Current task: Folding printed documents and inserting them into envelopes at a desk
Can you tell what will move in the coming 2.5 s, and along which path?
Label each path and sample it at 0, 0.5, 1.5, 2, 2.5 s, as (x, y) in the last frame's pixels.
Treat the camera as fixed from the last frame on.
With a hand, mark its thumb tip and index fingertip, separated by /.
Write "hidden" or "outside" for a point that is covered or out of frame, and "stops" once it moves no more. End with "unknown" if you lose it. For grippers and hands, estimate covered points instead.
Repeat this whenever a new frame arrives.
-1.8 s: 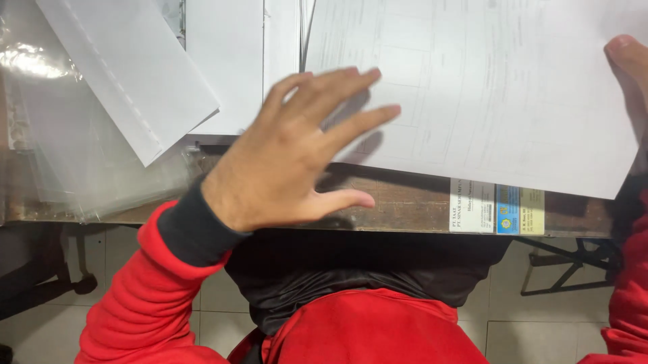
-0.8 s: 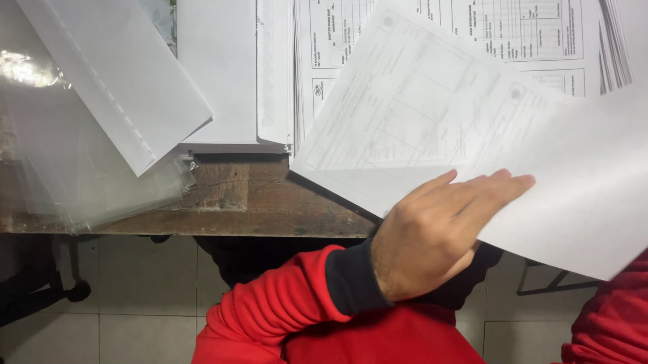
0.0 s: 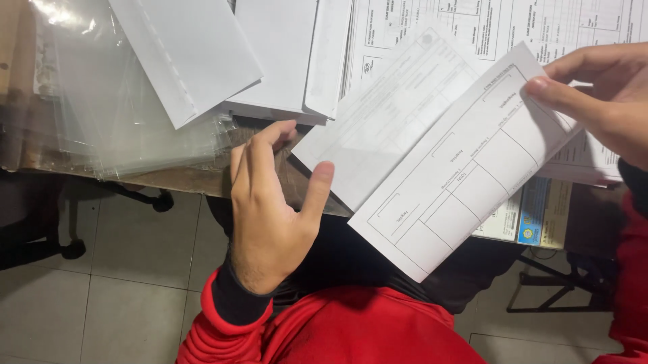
white printed form sheet: (456, 167) (457, 171) (450, 192) (458, 182) (459, 175)
left hand: (323, 164)/(293, 129) (403, 194)/(362, 118) (433, 146)/(449, 104) (428, 135)/(456, 102) (428, 130)/(460, 94)
right hand: (529, 87)/(529, 89) (496, 70)/(503, 79) (490, 120)/(483, 92) (482, 111)/(483, 99) (485, 105)/(488, 98)

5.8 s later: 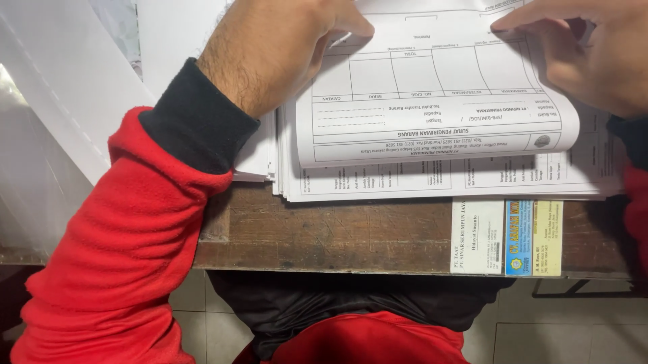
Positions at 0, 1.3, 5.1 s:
white printed form sheet: (430, 86) (417, 82) hidden
left hand: (334, 35)/(336, 49) (354, 100)/(360, 30) unknown
right hand: (535, 17)/(506, 26) (506, 61)/(491, 58) unknown

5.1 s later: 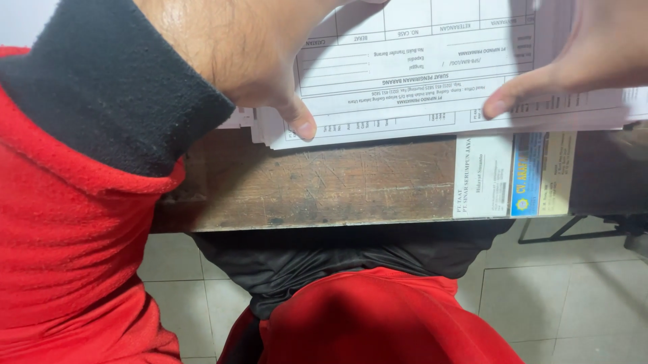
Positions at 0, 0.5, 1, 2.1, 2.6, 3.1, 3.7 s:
white printed form sheet: hidden (416, 27) (424, 32) (404, 22) (407, 6) (409, 13) (429, 1)

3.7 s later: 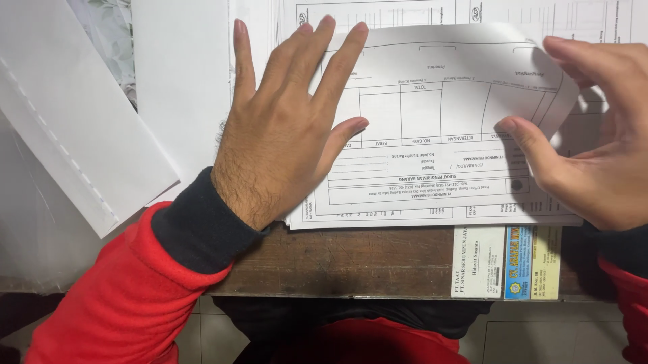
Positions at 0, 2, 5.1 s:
left hand: (365, 121)/(359, 26) (412, 159)/(419, 164) (404, 194)/(423, 166)
right hand: (506, 121)/(558, 41) (495, 179)/(491, 131) unknown

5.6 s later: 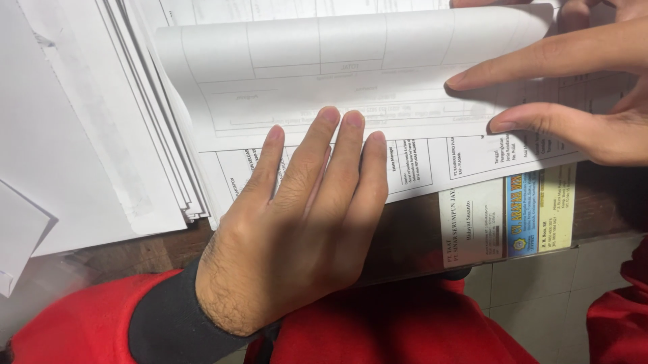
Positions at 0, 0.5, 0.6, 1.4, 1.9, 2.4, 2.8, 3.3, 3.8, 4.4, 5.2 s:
white printed form sheet: (359, 71) (361, 76) (359, 78) (340, 72) (337, 77) (343, 83) (321, 70) (319, 50) (327, 43) (340, 33) (348, 31)
left hand: (363, 203)/(377, 146) (376, 198)/(377, 153) (374, 199)/(376, 153) (355, 202)/(351, 155) (316, 173)/(322, 143) (335, 145)/(325, 183) (304, 149)/(322, 186) (280, 132)/(304, 128) (308, 126)/(313, 140) (320, 126)/(348, 75) (324, 115)/(349, 77)

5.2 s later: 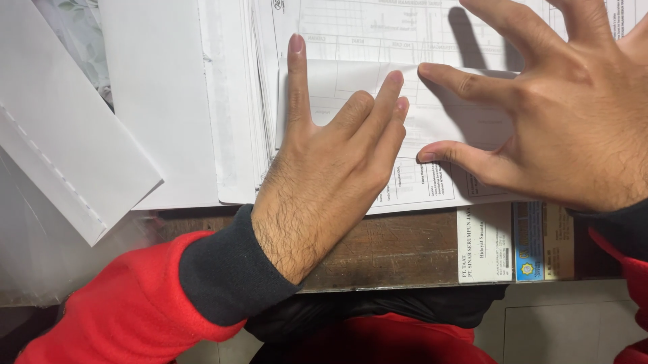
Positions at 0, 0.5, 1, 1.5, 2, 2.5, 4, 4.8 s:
white printed form sheet: (405, 73) (418, 77) (417, 77) (399, 86) (400, 97) (382, 107) (438, 117) (488, 74)
left hand: (383, 123)/(404, 100) (372, 117)/(410, 103) (382, 132)/(394, 110) (306, 136)/(314, 84) (306, 158)/(308, 112) (294, 158)/(286, 123) (360, 167)/(345, 116) (400, 68)/(426, 61)
right hand: (422, 159)/(433, 66) (483, 171)/(490, 66) (506, 170)/(515, 71) (502, 167)/(508, 79) (491, 173)/(502, 94) (416, 176)/(385, 61) (491, 154)/(469, 110) (625, 64)/(574, 46)

